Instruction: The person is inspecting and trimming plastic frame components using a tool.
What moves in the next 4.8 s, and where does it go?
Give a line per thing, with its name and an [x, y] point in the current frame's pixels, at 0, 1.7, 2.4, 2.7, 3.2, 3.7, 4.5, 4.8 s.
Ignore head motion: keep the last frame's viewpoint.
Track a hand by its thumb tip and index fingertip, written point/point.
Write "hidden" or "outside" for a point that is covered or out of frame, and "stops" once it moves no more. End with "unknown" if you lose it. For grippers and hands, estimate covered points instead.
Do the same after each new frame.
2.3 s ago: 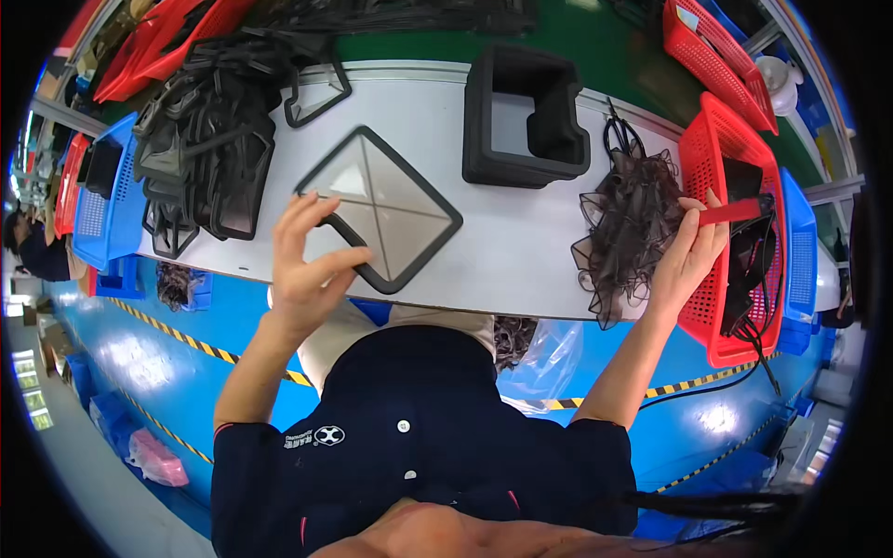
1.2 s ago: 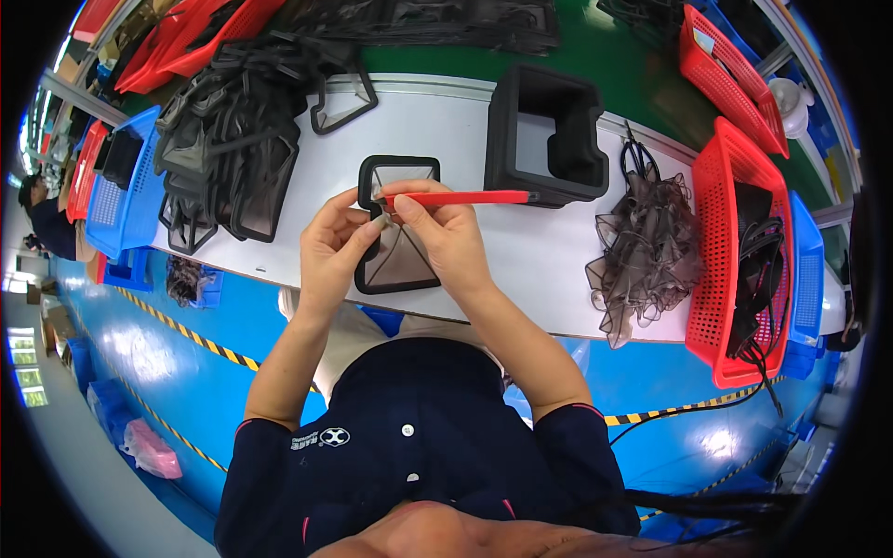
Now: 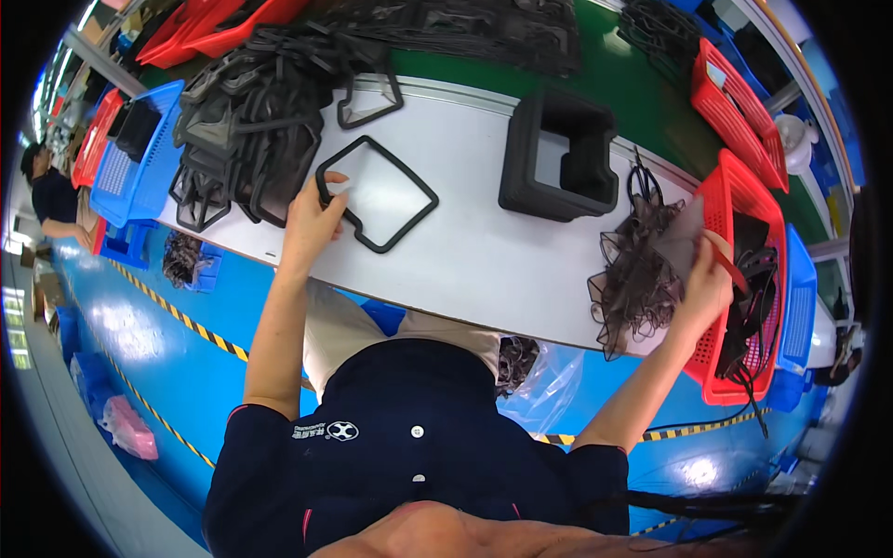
red craft knife: [726, 262] [364, 186] stops
black notched plastic frame: [377, 194] [555, 148] [562, 145] [567, 145] hidden hidden hidden hidden
translucent gray inner film: [679, 240] [649, 240] stops
stack of black plastic frames: [560, 153] [560, 153] [560, 153] [560, 153] [560, 150] [504, 107] [440, 258] [443, 259]
left hand: [343, 197]/[342, 183] [538, 80]/[544, 60] [566, 103]/[578, 75] [603, 126]/[564, 122] [612, 132]/[605, 154] [503, 53]/[521, 66] [417, 230]/[441, 253] [423, 234]/[418, 263]
right hand: [709, 243]/[708, 236] [566, 243]/[595, 201] [591, 215]/[589, 197] [631, 203]/[608, 184] [638, 160]/[592, 154] [603, 85]/[544, 75] [488, 230]/[456, 225] [491, 221]/[439, 227]

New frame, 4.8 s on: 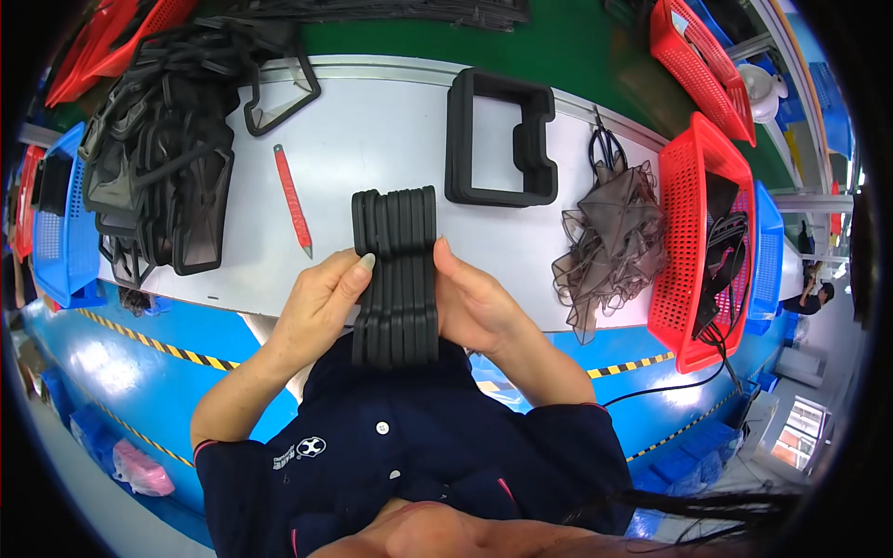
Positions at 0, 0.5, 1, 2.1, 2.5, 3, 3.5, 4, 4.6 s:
stack of black plastic frames: [395, 278] [410, 279] [402, 294] [369, 214] [311, 235] [116, 252] [194, 353] [307, 343] [303, 306]
left hand: [367, 262]/[368, 285] [323, 231]/[329, 195] [413, 222]/[430, 194] [331, 189]/[325, 187] [195, 174]/[196, 77] unknown
right hand: [443, 234]/[384, 244] [458, 233]/[381, 246] [404, 312]/[369, 272] [405, 125]/[326, 142] [467, 318]/[313, 225] [183, 356]/[90, 271] [268, 465]/[246, 456] [351, 431]/[332, 419] [389, 365]/[361, 356]

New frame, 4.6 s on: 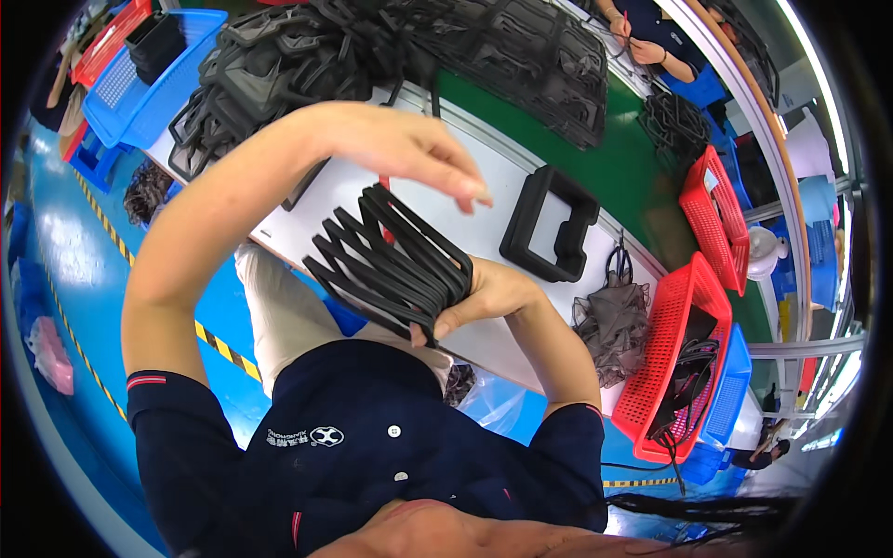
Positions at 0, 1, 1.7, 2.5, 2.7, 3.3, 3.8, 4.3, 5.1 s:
stack of black plastic frames: [393, 264] [292, 305] [265, 307] [253, 302] [245, 303] [266, 299] [267, 301] [267, 294] [282, 302]
left hand: [473, 198]/[479, 199] [284, 258]/[305, 244] [258, 260]/[272, 241] [182, 295]/[183, 284] [232, 322]/[233, 300] [264, 328]/[263, 314] [194, 312]/[193, 290] [214, 317]/[212, 294] [273, 331]/[288, 322]
right hand: [439, 340]/[415, 326] [391, 334]/[353, 335] [347, 329]/[317, 334] [319, 331]/[301, 337] [309, 340]/[296, 343] [331, 342]/[317, 342] [339, 338]/[313, 335] [343, 328]/[304, 324] [342, 353]/[324, 349]

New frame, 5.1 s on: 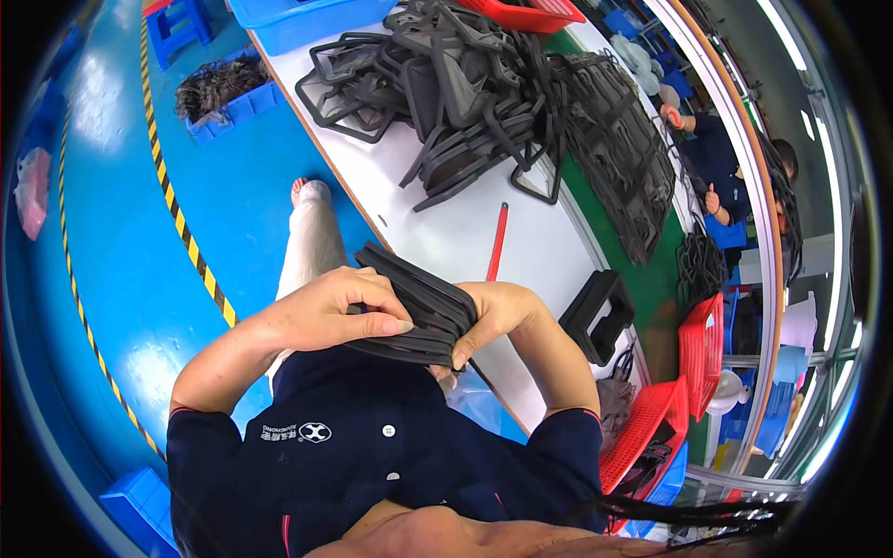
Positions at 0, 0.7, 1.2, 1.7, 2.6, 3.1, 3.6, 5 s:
stack of black plastic frames: [412, 307] [414, 307] [406, 306] [403, 288] [352, 268] [334, 162] [332, 350] [296, 31]
left hand: [400, 333]/[407, 326] [403, 338]/[412, 325] [251, 296]/[239, 269] [297, 324]/[302, 299] [311, 40]/[315, 1] [364, 35]/[374, 7] [332, 340]/[351, 326] [293, 2]/outside
right hand: [460, 372]/[433, 362] [457, 372]/[431, 360] [480, 359]/[443, 343] [490, 338]/[462, 328] [356, 309]/[335, 296] [377, 233]/[359, 236] [355, 405]/[348, 398] [303, 78]/[297, 70]

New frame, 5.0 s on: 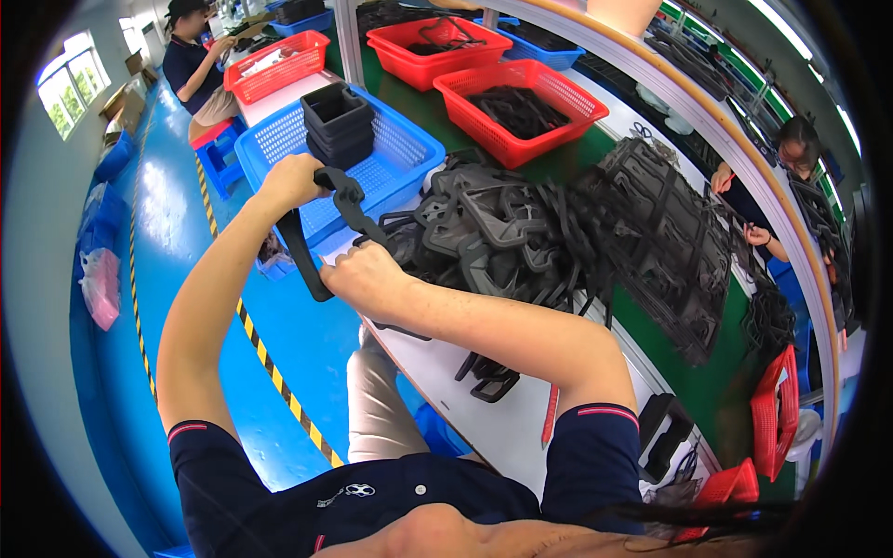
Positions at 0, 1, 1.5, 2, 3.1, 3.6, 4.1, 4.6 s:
stack of black plastic frames: [332, 230] [316, 96] [331, 100] stops
left hand: [322, 194]/[323, 178] [308, 88]/[315, 70] [323, 84]/[333, 71] [320, 93]/[324, 77] [328, 85]/[326, 74] [327, 87]/[325, 76] [327, 86]/[321, 75] [322, 92]/[319, 77]
right hand: [351, 285]/[344, 277] [337, 112]/[322, 103] [338, 117]/[329, 108] [347, 109]/[334, 112] [357, 113]/[345, 106] [352, 116]/[340, 105] stops

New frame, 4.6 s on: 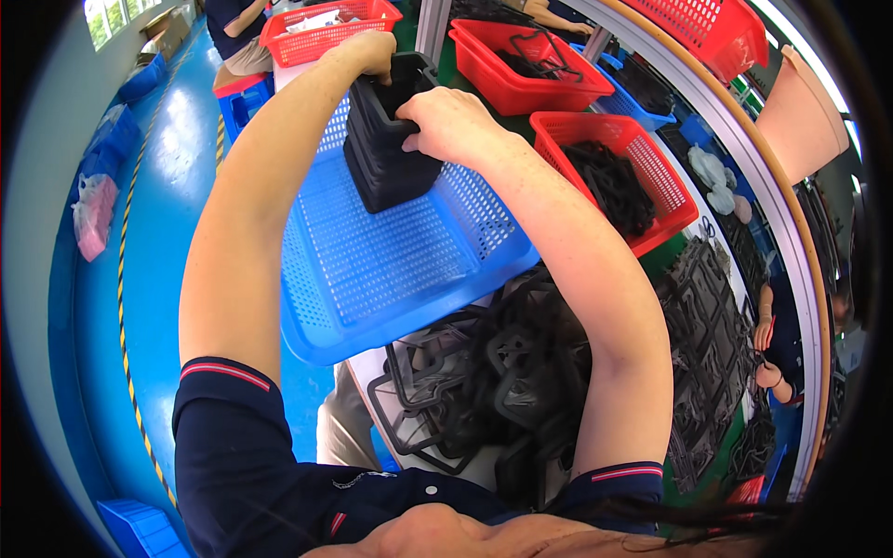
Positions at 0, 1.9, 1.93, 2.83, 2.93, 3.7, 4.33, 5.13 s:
left hand: [381, 84]/[382, 63] [381, 33]/[350, 5] [367, 21]/[328, 5] [354, 68]/[373, 72] [357, 65]/[376, 71] [326, 86]/[385, 97] [344, 87]/[391, 89] [279, 76]/[293, 51]
right hand: [414, 144]/[403, 121] [417, 138]/[409, 117] [414, 139]/[408, 113] [455, 67]/[434, 81] [461, 67]/[439, 81] [478, 73]/[428, 102] [477, 71]/[431, 89] [797, 156]/[717, 126]

